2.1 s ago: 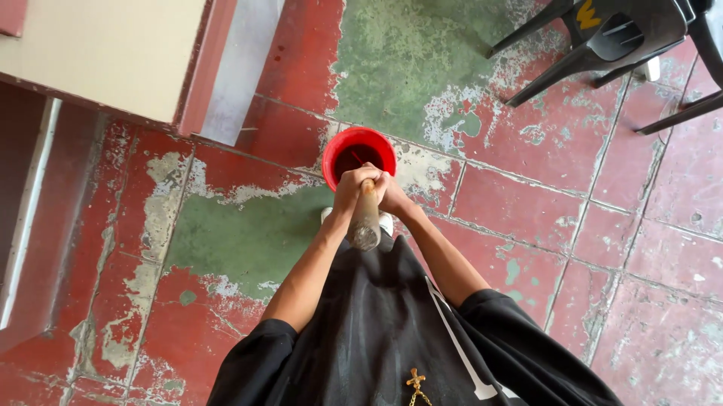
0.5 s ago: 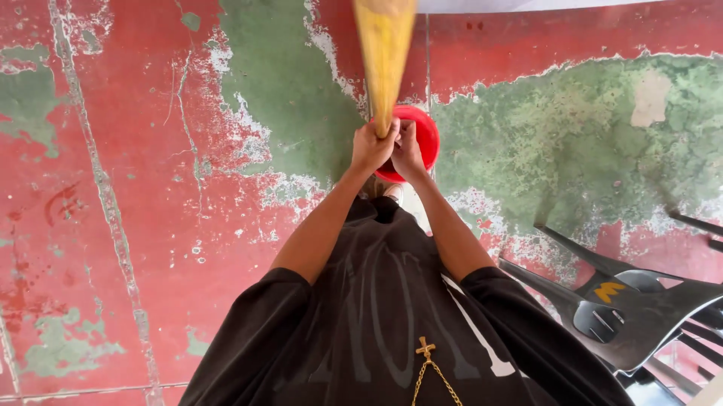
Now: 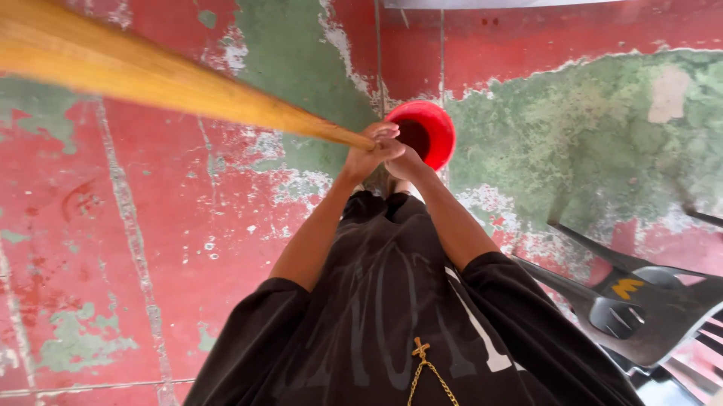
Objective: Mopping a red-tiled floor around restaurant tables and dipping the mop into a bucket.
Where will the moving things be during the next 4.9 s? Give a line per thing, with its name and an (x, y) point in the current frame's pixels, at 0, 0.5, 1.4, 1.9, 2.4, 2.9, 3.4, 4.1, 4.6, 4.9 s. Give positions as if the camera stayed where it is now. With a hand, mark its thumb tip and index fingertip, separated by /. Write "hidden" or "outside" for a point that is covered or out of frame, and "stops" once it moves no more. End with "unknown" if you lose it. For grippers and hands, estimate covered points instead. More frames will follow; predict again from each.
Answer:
wooden-handled string mop: (345, 136) (363, 162) (369, 209) (374, 210) (369, 200) (359, 209) (356, 247) (330, 180) (201, 154) (119, 125)
left hand: (399, 150)/(395, 128) (402, 159)/(397, 163) (390, 184)/(392, 192) (397, 185)/(398, 189) (396, 178)/(400, 188) (388, 200)/(368, 202) (393, 203)/(393, 202) (316, 218)/(332, 229) (203, 191)/(223, 199) (121, 148)/(146, 153)
right hand: (385, 156)/(380, 145) (383, 163)/(380, 153) (380, 198)/(379, 193) (387, 196)/(390, 193) (393, 191)/(397, 190) (370, 209)/(372, 204) (389, 222)/(387, 221) (329, 223)/(328, 224) (212, 171)/(224, 171) (125, 145)/(137, 150)

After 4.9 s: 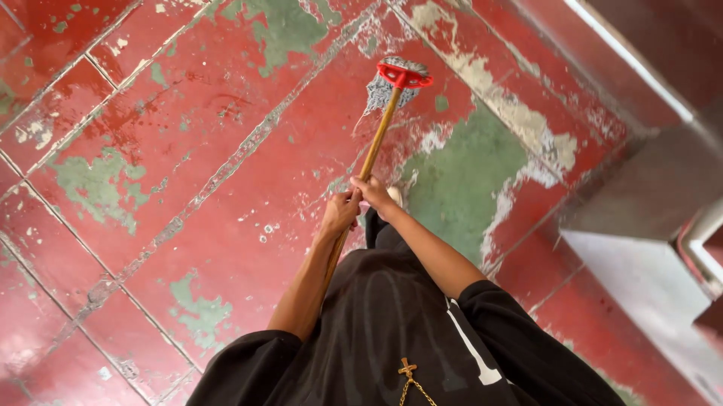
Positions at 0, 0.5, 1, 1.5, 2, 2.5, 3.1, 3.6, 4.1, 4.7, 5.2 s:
wooden-handled string mop: (368, 167) (354, 33) outside outside outside outside outside outside outside outside outside
left hand: (359, 189)/(362, 201) (348, 42)/(354, 64) outside outside outside outside outside outside outside outside outside
right hand: (354, 178)/(352, 183) (343, 53)/(345, 66) outside outside outside outside outside outside outside outside outside

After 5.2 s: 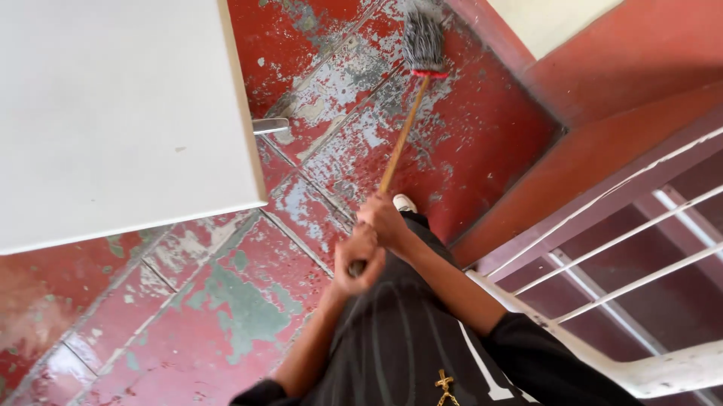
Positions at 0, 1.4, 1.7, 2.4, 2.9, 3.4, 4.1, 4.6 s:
wooden-handled string mop: (399, 149) (395, 171) (368, 229) (406, 190) (412, 170) (387, 122) (336, 251) (327, 212)
left hand: (380, 253)/(364, 265) (423, 284)/(410, 293) (415, 364)/(400, 378) (513, 308)/(494, 314) (503, 267)/(485, 286) (456, 201)/(448, 208) (394, 381)/(378, 390) (393, 317)/(382, 322)
right hand: (356, 225)/(367, 228) (385, 251)/(390, 241) (370, 313)/(388, 309) (425, 257)/(448, 251) (423, 242)/(442, 229) (401, 179)/(412, 174) (350, 312)/(362, 314) (351, 275)/(357, 276)

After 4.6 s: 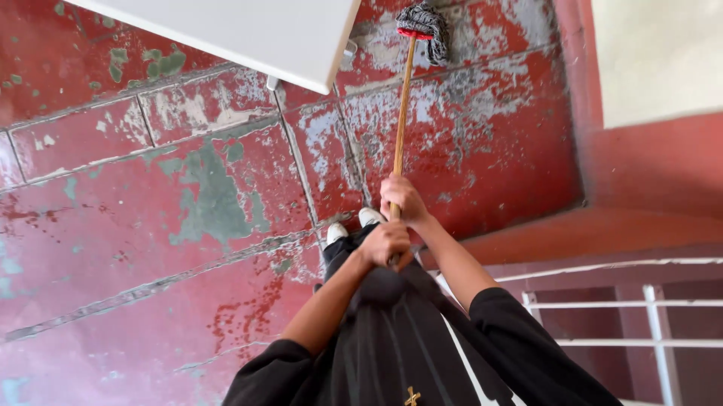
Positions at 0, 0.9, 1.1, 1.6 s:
wooden-handled string mop: (402, 122) (338, 227) (335, 235) (353, 217)
left hand: (408, 252)/(396, 251) (356, 362)/(341, 364) (351, 376)/(334, 377) (377, 343)/(369, 344)
right hand: (383, 197)/(389, 200) (325, 292)/(338, 293) (327, 299)/(337, 303) (346, 281)/(356, 283)

